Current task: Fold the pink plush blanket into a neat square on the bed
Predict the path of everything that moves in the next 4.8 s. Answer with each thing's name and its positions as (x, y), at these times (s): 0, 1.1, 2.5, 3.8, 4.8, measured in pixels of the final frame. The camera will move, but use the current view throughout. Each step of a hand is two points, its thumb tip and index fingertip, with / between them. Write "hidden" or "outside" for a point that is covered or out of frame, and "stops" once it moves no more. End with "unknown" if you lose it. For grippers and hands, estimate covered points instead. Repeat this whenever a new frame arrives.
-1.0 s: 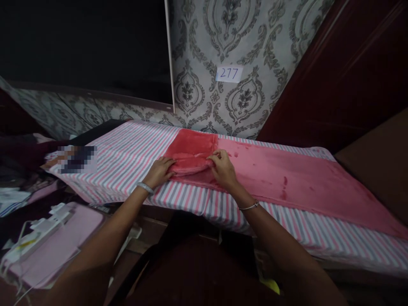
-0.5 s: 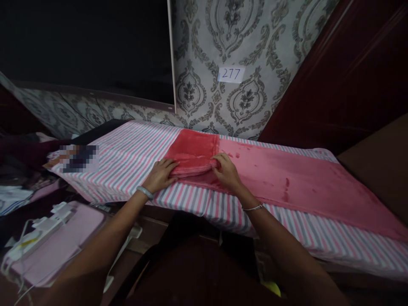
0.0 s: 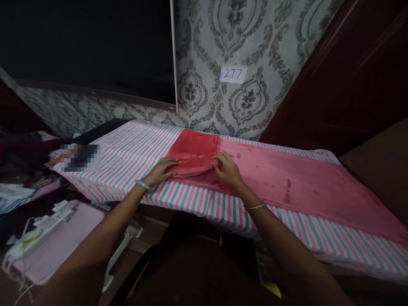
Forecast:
left hand: (176, 171)/(178, 164) (173, 173)/(177, 166) (198, 176)/(199, 165) (221, 145)/(221, 140) (197, 142)/(196, 137)
right hand: (217, 167)/(210, 160) (215, 182)/(209, 177) (203, 178)/(204, 166) (200, 179)/(199, 168) (199, 160)/(198, 153)

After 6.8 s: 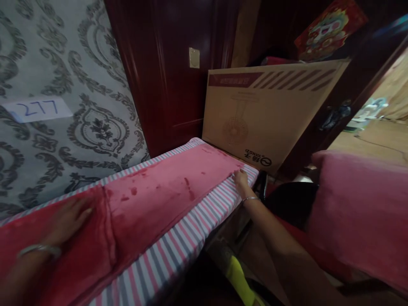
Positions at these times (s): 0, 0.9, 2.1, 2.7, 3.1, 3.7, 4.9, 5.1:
pink plush blanket: hidden hidden (129, 224) (126, 221) (123, 221) stops

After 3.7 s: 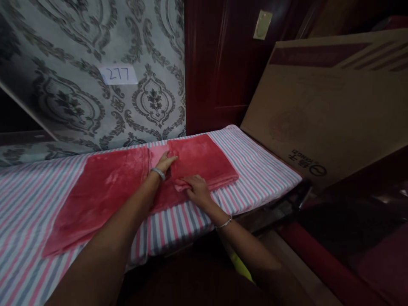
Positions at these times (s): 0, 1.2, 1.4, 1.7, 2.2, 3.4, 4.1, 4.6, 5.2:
left hand: (179, 157)/(173, 150) (184, 200)/(184, 188) (184, 194)/(184, 185) (180, 184)/(178, 173) (186, 182)/(185, 173) (179, 176)/(185, 166) (178, 179)/(181, 176) (177, 186)/(184, 175) (177, 188)/(184, 186)
right hand: (187, 190)/(179, 180) (199, 189)/(194, 184) (198, 188)/(194, 183) (200, 180)/(196, 179) (200, 181)/(196, 179) (216, 183)/(209, 168) (226, 175)/(222, 172) (227, 177)/(222, 173) (226, 179)/(219, 172)

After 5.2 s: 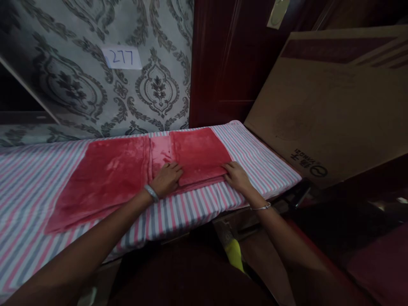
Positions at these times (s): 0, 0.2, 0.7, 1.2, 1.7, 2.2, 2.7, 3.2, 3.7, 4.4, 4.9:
left hand: (177, 179)/(184, 177) (175, 180)/(183, 178) (195, 165)/(191, 150) unknown
right hand: (225, 173)/(219, 166) (221, 178)/(217, 168) (204, 162)/(203, 150) (188, 171)/(187, 158) (173, 182)/(170, 167) (189, 154)/(186, 149) (192, 150)/(189, 144) (198, 140)/(198, 137) (204, 136)/(200, 135) (216, 128)/(209, 126) (224, 140)/(215, 136)

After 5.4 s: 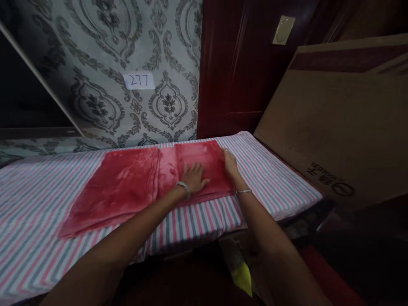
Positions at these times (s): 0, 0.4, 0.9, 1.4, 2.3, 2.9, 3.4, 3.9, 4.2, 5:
left hand: (207, 179)/(203, 166) (213, 193)/(208, 177) (160, 181)/(163, 172) (132, 182)/(124, 174) (124, 158)/(119, 151) (153, 159)/(149, 153) unknown
right hand: (226, 149)/(218, 148) (213, 172)/(213, 165) (214, 173)/(214, 166) (213, 173)/(214, 167) (213, 174)/(213, 167) (213, 174)/(213, 167) (212, 174)/(213, 167) (213, 173)/(214, 166) (213, 173)/(214, 166) (190, 198)/(187, 185)

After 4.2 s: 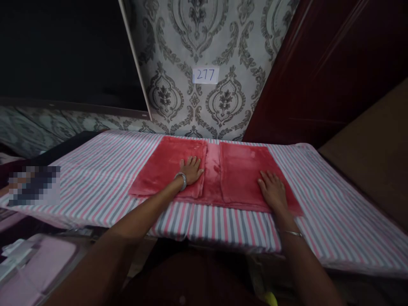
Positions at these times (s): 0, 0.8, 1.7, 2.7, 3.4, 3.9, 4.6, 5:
left hand: (202, 170)/(199, 161) (200, 195)/(200, 179) (201, 196)/(201, 179) (198, 199)/(197, 182) (188, 203)/(189, 187) (167, 181)/(164, 169) stops
right hand: (260, 180)/(260, 172) (231, 197)/(229, 183) (229, 196)/(226, 183) (215, 194)/(213, 179) (195, 190)/(193, 178) (177, 181)/(183, 167) (164, 177)/(165, 167) (180, 178)/(187, 166)

